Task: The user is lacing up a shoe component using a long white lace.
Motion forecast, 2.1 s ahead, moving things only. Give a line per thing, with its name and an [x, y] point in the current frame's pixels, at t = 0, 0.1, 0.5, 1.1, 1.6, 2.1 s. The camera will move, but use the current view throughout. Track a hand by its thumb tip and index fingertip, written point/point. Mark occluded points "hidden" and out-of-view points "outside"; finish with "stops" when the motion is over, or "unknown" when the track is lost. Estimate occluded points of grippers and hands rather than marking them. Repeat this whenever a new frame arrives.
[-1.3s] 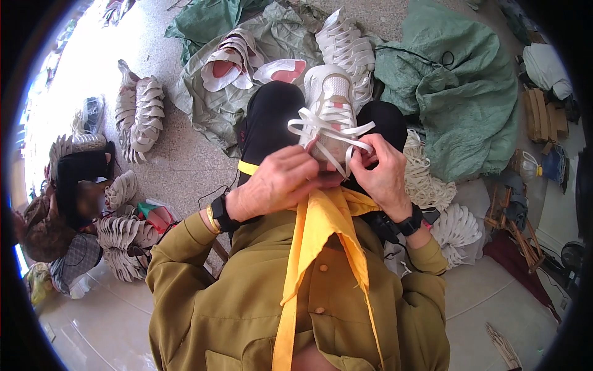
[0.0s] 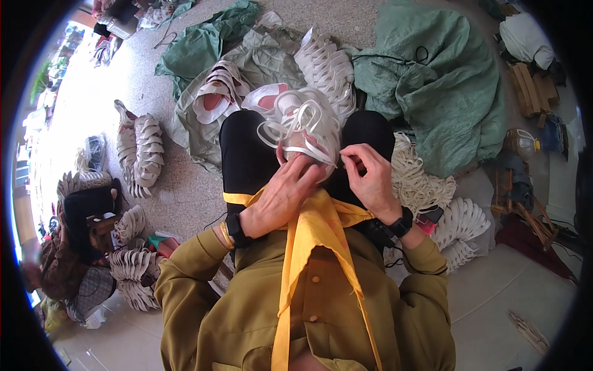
white shoe upper with white lace: [306, 130] [306, 128] [295, 121] [322, 65] [295, 51] [298, 44]
unlaced white shoe upper with pink lining: [267, 98] [267, 98] [267, 98] [267, 98] [267, 98] [248, 83]
left hand: [314, 187]/[321, 172] [312, 183]/[319, 166] [296, 160]/[292, 140] [302, 106]/[293, 84] [265, 121]/[257, 120] [260, 135]/[255, 134]
right hand: [345, 156]/[346, 151] [344, 154]/[345, 148] [343, 124]/[339, 129] [331, 66]/[326, 53] [287, 71]/[294, 59] [275, 102]/[272, 95]

